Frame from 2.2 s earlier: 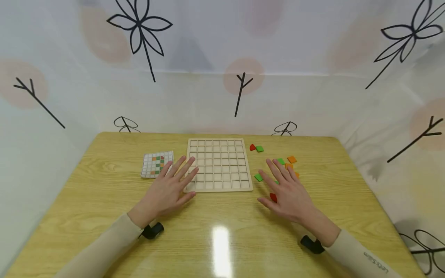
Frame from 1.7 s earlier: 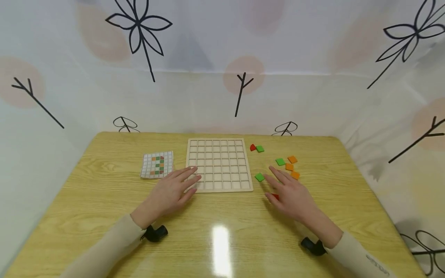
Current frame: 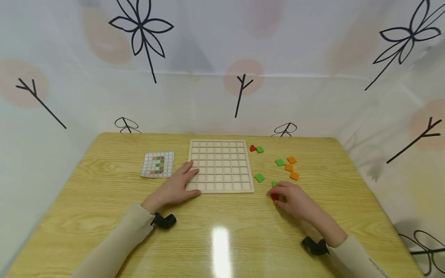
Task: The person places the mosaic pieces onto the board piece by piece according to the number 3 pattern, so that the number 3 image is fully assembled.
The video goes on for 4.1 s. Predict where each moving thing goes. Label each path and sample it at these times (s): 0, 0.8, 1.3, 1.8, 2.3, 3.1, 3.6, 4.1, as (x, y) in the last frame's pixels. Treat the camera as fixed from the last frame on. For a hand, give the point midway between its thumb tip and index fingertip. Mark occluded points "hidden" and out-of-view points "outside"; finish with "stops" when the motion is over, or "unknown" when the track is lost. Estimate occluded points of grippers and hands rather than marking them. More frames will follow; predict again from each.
red quarter-circle mosaic piece: (275, 197) (260, 178) (252, 168) (236, 154) (229, 147) (228, 150) stops
right hand: (278, 200) (272, 194) (256, 167) (243, 154) (237, 148) (235, 150) (238, 146) (248, 145)

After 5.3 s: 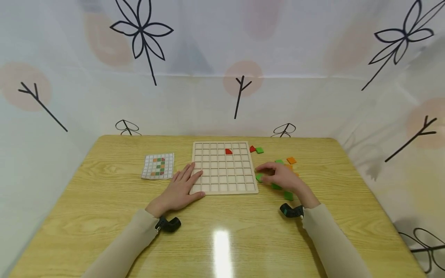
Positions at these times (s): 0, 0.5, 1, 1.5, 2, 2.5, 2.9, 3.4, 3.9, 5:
green square mosaic piece: (259, 178) (259, 178) (259, 178) (259, 178) (259, 178) (260, 178) (261, 176) (258, 172) (249, 164) (225, 149)
right hand: (264, 175) (264, 177) (266, 177) (266, 177) (266, 178) (265, 178) (265, 178) (262, 174) (253, 165) (230, 150)

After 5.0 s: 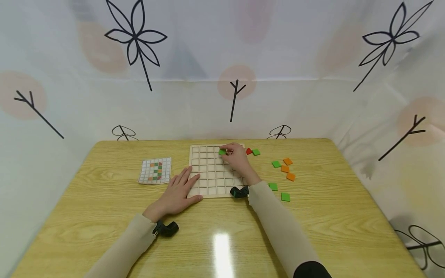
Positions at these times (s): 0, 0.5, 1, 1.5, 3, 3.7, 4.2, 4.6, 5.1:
right hand: (227, 152) (225, 152) (224, 154) (224, 155) (242, 146) (290, 155) (294, 160) stops

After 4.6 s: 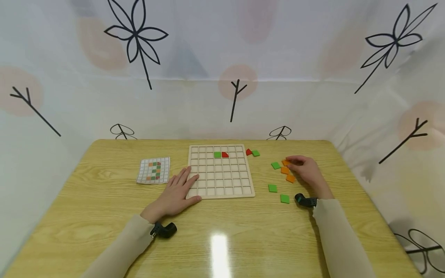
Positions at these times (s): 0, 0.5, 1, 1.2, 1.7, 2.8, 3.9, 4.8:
orange square mosaic piece: (286, 163) (290, 162) (291, 161) (290, 161) (274, 154) (227, 155) (210, 154) (210, 155)
right hand: (294, 162) (296, 162) (296, 162) (295, 160) (280, 155) (231, 157) (216, 155) (217, 154)

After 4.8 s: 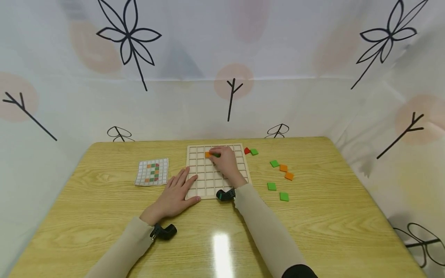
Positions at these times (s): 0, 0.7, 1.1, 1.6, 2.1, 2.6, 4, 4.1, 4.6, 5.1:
green square mosaic piece: (254, 152) (254, 152) (254, 152) (254, 151) (254, 153) (254, 153) (226, 161) stops
right hand: (215, 154) (225, 150) (241, 149) (257, 151) (259, 152) (259, 153) (230, 162) stops

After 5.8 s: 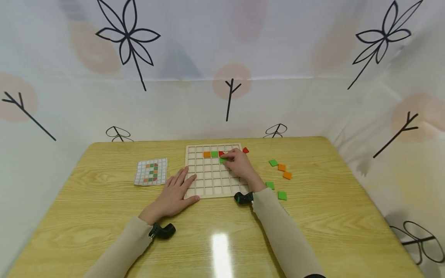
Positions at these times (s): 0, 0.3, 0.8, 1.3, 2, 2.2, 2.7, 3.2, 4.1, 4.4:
orange square mosaic piece: (282, 167) (282, 167) (282, 167) (282, 167) (282, 167) (282, 167) (282, 167) (285, 164) (257, 158) (241, 161)
right hand: (228, 161) (228, 160) (242, 149) (252, 150) (279, 154) (287, 159) (287, 165) (289, 165) (260, 157) (245, 161)

